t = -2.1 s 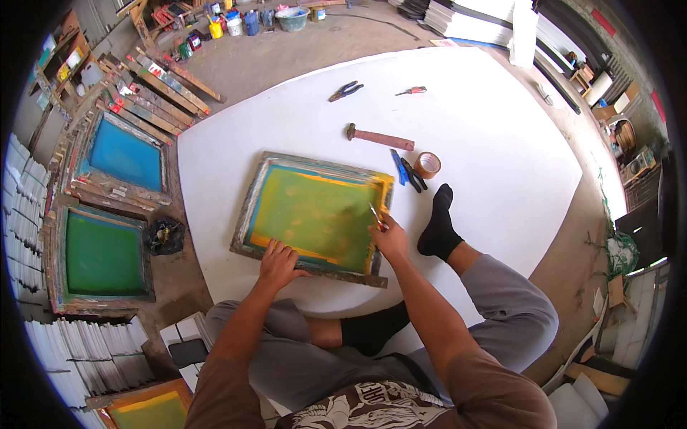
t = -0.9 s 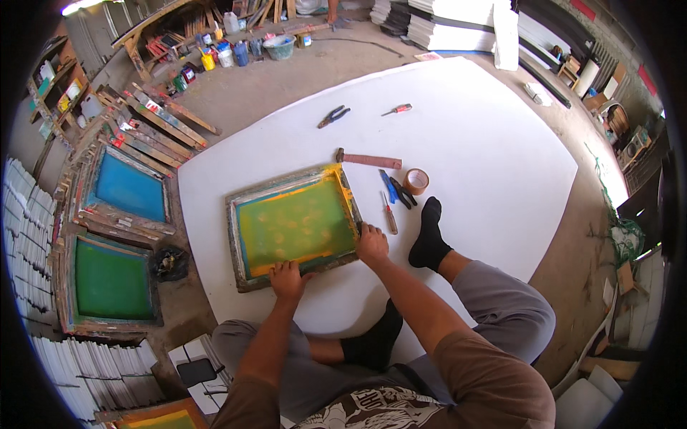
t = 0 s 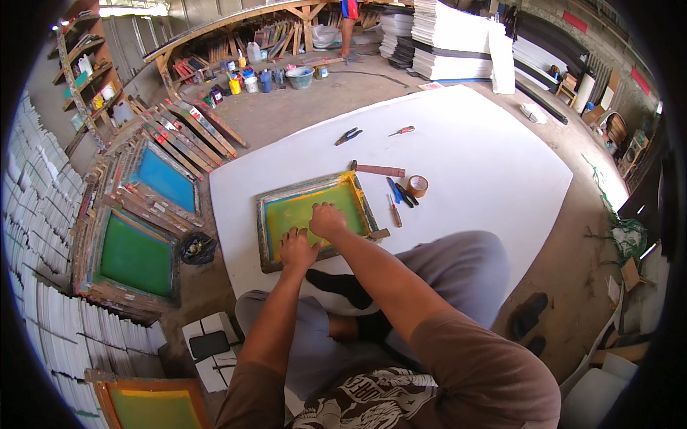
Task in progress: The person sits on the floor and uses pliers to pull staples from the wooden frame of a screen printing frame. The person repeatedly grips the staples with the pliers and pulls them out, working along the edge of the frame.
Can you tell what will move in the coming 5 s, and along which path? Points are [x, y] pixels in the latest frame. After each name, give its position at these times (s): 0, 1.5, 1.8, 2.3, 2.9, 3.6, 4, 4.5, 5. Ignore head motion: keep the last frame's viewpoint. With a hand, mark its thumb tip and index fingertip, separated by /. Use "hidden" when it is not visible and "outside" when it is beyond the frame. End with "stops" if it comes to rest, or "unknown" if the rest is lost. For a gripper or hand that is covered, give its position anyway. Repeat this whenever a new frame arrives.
black-handled pliers: [406, 194] [406, 192] [405, 194] [406, 207] [396, 198] [375, 239] [378, 240] [376, 239] hidden
left hand: [320, 245]/[305, 233] [338, 266]/[324, 262] [339, 267]/[326, 262] [338, 262]/[324, 260] [327, 264]/[314, 261] [371, 247]/[368, 250] [380, 247]/[386, 248] [378, 244]/[386, 247] [378, 242]/[380, 241]
right hand: [314, 222]/[319, 212] [397, 212]/[401, 207] [405, 214]/[409, 210] [408, 220]/[414, 213] [394, 202]/[396, 206] [379, 244]/[381, 247] [382, 246]/[386, 248] [381, 245]/[388, 248] [377, 237]/[379, 235]

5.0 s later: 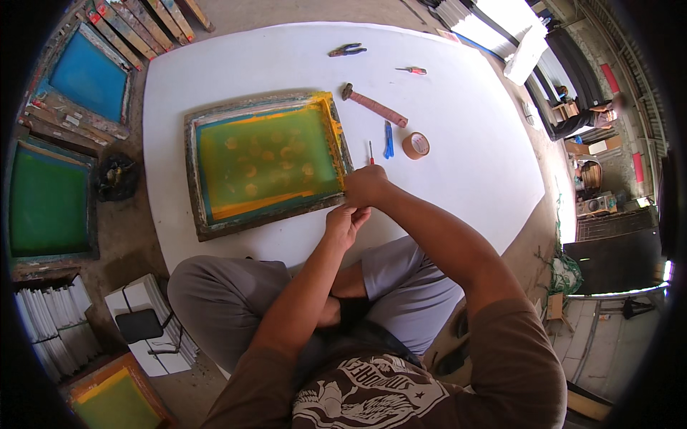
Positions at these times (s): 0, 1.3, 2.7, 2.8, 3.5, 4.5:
wooden screen printing frame with yellow-green mesh: [267, 164] [267, 161] [268, 159] [269, 158] [266, 141] [272, 142]
black-handled pliers: hidden [343, 193] [331, 179] [324, 191] [294, 218] [311, 210]
left hand: [357, 201]/[359, 200] [328, 208]/[318, 193] [304, 214]/[290, 200] [287, 218]/[273, 210] [261, 203]/[255, 188] [284, 197]/[273, 191]
right hand: [360, 198]/[360, 194] [361, 195]/[359, 192] [335, 196]/[330, 186] [329, 205]/[322, 196] [291, 229]/[295, 219] [313, 207]/[311, 212]

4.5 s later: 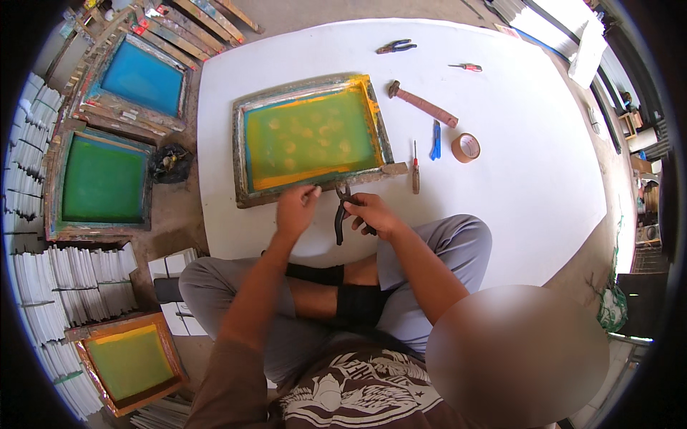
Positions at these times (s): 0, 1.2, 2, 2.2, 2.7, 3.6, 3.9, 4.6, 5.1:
black-handled pliers: [345, 207] [393, 179] [388, 173] [386, 172] [383, 169] [385, 169] [386, 170] [339, 215] [364, 209]
left hand: [320, 192]/[311, 186] [349, 195]/[339, 173] [348, 192]/[340, 172] [347, 189]/[339, 171] [347, 189]/[339, 175] [346, 191]/[339, 177] [347, 192]/[340, 175] [306, 207]/[298, 179] [330, 194]/[322, 184]
right hand: [346, 204]/[345, 209] [391, 185]/[398, 179] [391, 171]/[393, 166] [388, 161]/[389, 154] [403, 168]/[403, 166] [400, 170]/[400, 167] [403, 171]/[401, 168] [337, 226]/[344, 213] [364, 207]/[372, 206]

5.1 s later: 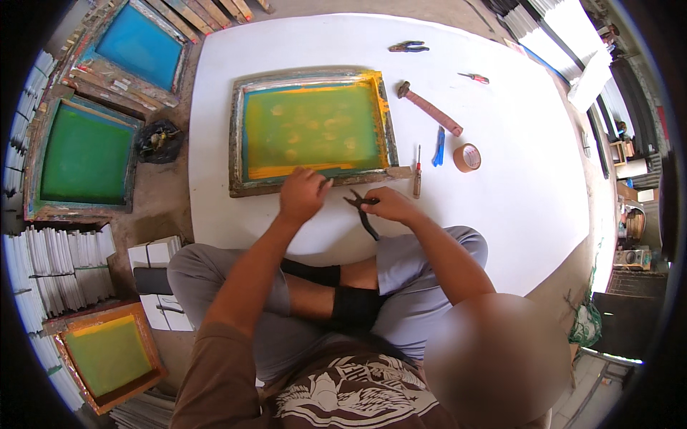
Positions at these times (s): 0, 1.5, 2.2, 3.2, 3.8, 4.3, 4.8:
black-handled pliers: [363, 208] hidden hidden [369, 202] [338, 218] [392, 189] [394, 181]
left hand: [330, 189]/[322, 178] [393, 183]/[400, 180] [353, 178]/[343, 168] [323, 197]/[318, 171] [309, 185]/[300, 170] [380, 188]/[391, 192] [387, 178]/[394, 182]
right hand: [363, 207]/[370, 206] [396, 178]/[397, 170] [394, 172]/[396, 172] [370, 216]/[371, 201] [337, 218]/[345, 216] [391, 185]/[396, 181] [397, 188]/[397, 169]

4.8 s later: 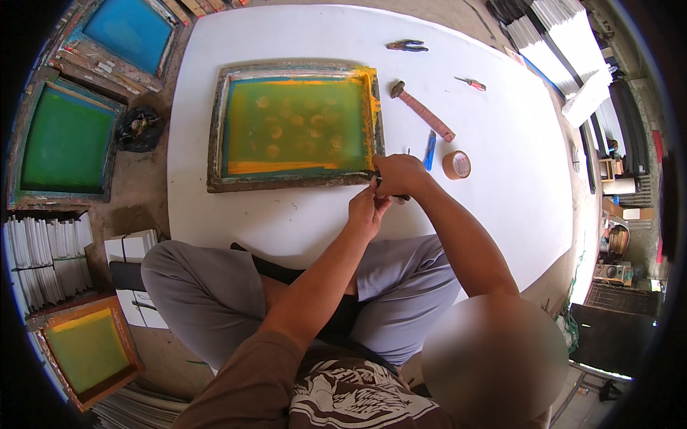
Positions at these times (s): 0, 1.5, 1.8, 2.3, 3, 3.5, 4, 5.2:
black-handled pliers: [380, 184] [375, 177] [376, 175] [378, 175] [378, 188] [371, 197] [310, 224] [373, 188]
left hand: [372, 181]/[380, 185] [326, 190]/[322, 172] [326, 188]/[321, 170] [326, 188]/[321, 170] [326, 187]/[324, 171] [325, 189]/[322, 170] [284, 195]/[281, 169] [364, 181]/[372, 185]
right hand: [383, 192]/[384, 172] [390, 186]/[388, 179] [392, 184]/[389, 178] [393, 182]/[387, 176] [382, 201]/[380, 204] [364, 206]/[365, 206] [306, 231]/[315, 224] [377, 182]/[382, 179]

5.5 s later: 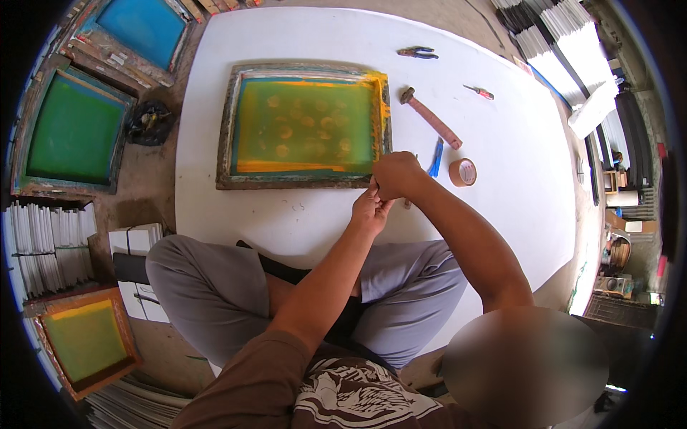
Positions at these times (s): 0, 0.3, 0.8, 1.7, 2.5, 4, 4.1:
black-handled pliers: [373, 185] [367, 179] [366, 179] [340, 223] [326, 221] [381, 190] [380, 190]
left hand: [374, 182]/[381, 181] [366, 185]/[371, 192] [335, 191]/[329, 177] [306, 194]/[305, 164] [309, 197]/[296, 165] [373, 180]/[381, 190] [373, 180]/[380, 189]
right hand: [385, 194]/[389, 185] [388, 191]/[389, 184] [387, 183]/[390, 181] [334, 232]/[341, 222] [322, 222]/[331, 224] [388, 199]/[389, 186] [388, 199]/[389, 187]

